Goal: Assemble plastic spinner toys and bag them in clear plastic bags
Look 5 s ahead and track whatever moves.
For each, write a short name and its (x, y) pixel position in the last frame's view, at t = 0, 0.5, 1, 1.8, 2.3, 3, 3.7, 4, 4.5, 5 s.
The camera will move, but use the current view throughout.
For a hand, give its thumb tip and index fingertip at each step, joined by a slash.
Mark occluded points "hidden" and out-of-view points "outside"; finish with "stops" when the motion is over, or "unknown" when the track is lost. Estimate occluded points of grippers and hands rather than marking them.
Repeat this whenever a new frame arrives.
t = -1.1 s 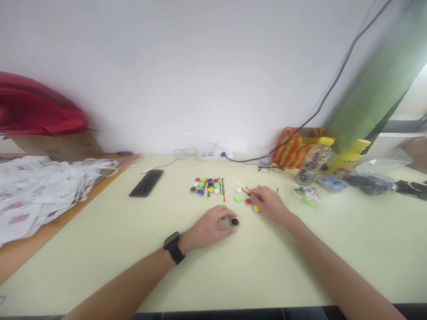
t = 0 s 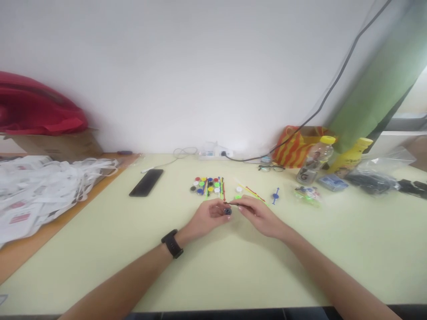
black spinner stick: (234, 204) (228, 216) (228, 214) (228, 215) (232, 213) (231, 207) (234, 214) stops
left hand: (232, 219)/(230, 210) (234, 220)/(232, 213) (234, 218)/(232, 212) (231, 218)/(229, 215) (231, 216)/(229, 217) (229, 212)/(227, 206) (231, 215)/(231, 209) (231, 215)/(232, 208) (229, 210)/(229, 206) (231, 213)/(231, 209)
right hand: (239, 207)/(230, 206) (236, 220)/(228, 209) (237, 217)/(234, 214) (238, 217)/(237, 219) (238, 212)/(237, 215) (245, 198)/(250, 219) (233, 211)/(239, 217) (235, 210)/(243, 218) (249, 198)/(263, 217) (234, 211)/(238, 219)

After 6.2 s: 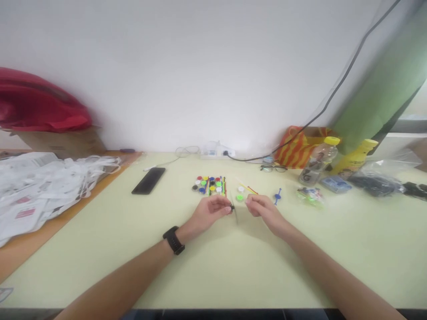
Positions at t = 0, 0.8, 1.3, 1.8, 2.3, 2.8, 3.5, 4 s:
black spinner disc: (232, 207) (235, 210) (251, 193) hidden hidden hidden hidden (275, 194)
red spinner disc: (251, 201) (251, 201) (251, 201) (251, 201) (251, 201) (251, 201) (250, 202) (239, 208)
red spinner stick: (254, 191) (254, 191) (254, 191) (254, 191) (253, 192) hidden hidden (244, 208)
left hand: (232, 211)/(232, 206) (235, 217)/(234, 211) (236, 215)/(235, 208) (236, 217)/(235, 219) (237, 218)/(236, 220) (237, 218)/(236, 220) (237, 218)/(235, 220) (235, 215)/(232, 205)
right hand: (246, 200)/(256, 212) (236, 209)/(245, 221) (252, 193)/(255, 200) (276, 193)/(278, 195) (260, 197)/(255, 197) (258, 197)/(256, 199) (254, 201)/(254, 200) (242, 213)/(242, 213)

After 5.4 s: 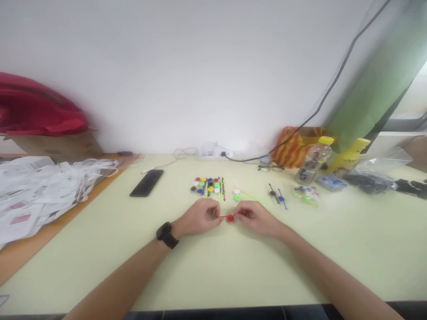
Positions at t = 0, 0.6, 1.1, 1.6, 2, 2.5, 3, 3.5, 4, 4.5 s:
red spinner disc: (230, 219) (231, 219) (230, 219) (230, 219) (230, 219) (231, 218) (232, 207) (228, 203) (229, 206) (231, 208)
red spinner stick: (229, 217) (230, 217) (229, 218) (229, 218) (229, 218) (228, 222) (232, 208) (231, 206) (231, 207) (233, 211)
left hand: (222, 219)/(219, 220) (224, 217)/(227, 222) (224, 206)/(224, 204) (222, 203)/(223, 203) (223, 206)/(225, 206) (224, 206)/(225, 207) (230, 207)/(233, 202) (228, 206)/(228, 198) (230, 209)/(228, 204) (231, 211)/(230, 206)
right hand: (240, 218)/(234, 221) (240, 219)/(235, 224) (238, 212)/(236, 207) (242, 200)/(250, 219) (238, 216)/(236, 218) (236, 221)/(232, 224) (237, 209)/(234, 210) (239, 207)/(241, 184) (236, 207)/(240, 214) (240, 205)/(238, 204)

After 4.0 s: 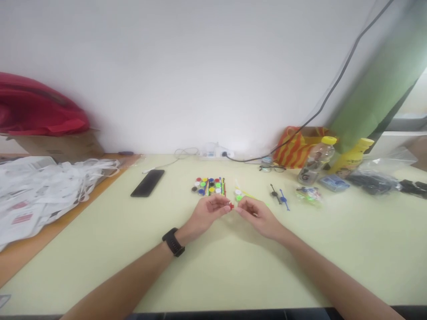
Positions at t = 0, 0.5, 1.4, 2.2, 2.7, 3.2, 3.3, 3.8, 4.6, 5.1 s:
right hand: (238, 208)/(242, 215) (242, 205)/(240, 205) (247, 199)/(253, 219) (237, 210)/(241, 218) (247, 203)/(258, 230) (235, 212)/(236, 216) (235, 212)/(238, 216) (242, 203)/(257, 226) (243, 200)/(240, 188) (242, 203)/(247, 212)

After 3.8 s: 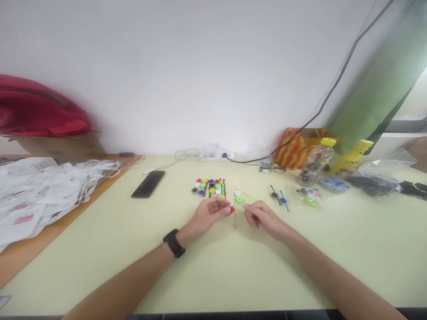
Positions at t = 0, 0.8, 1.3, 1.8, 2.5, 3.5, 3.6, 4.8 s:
red spinner disc: (232, 210) (233, 210) (232, 209) (233, 210) (231, 208) (247, 194) (257, 187) hidden
red spinner stick: (235, 212) (235, 210) (233, 210) (235, 210) (232, 209) (247, 193) (257, 185) (265, 192)
left hand: (231, 210)/(230, 207) (234, 215)/(231, 210) (233, 214)/(230, 209) (234, 214)/(232, 209) (232, 213)/(230, 208) (233, 209)/(234, 205) (233, 209)/(234, 209) (236, 214)/(235, 218)
right hand: (242, 204)/(257, 227) (243, 201)/(240, 189) (242, 204)/(247, 213) (240, 206)/(237, 202) (238, 207)/(247, 218) (250, 197)/(249, 199) (260, 189)/(259, 190) (249, 203)/(243, 200)

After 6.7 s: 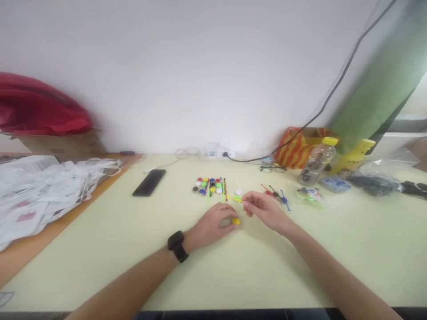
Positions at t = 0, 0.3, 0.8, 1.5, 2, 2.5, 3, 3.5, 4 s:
yellow spinner disc: (236, 221) (231, 211) (230, 210) (226, 206) (224, 207) hidden hidden hidden (230, 211)
yellow spinner stick: (238, 199) (227, 214) (231, 213) (227, 209) (227, 208) (232, 208) stops
left hand: (239, 227)/(241, 222) (237, 216)/(236, 213) (235, 215)/(235, 212) (230, 210)/(228, 208) (230, 208)/(228, 208) (229, 206)/(228, 209) (232, 209)/(230, 211) stops
right hand: (243, 203)/(242, 205) (237, 213)/(239, 218) (237, 214)/(239, 218) (243, 209)/(240, 199) (244, 212)/(238, 201) (244, 212)/(235, 205) stops

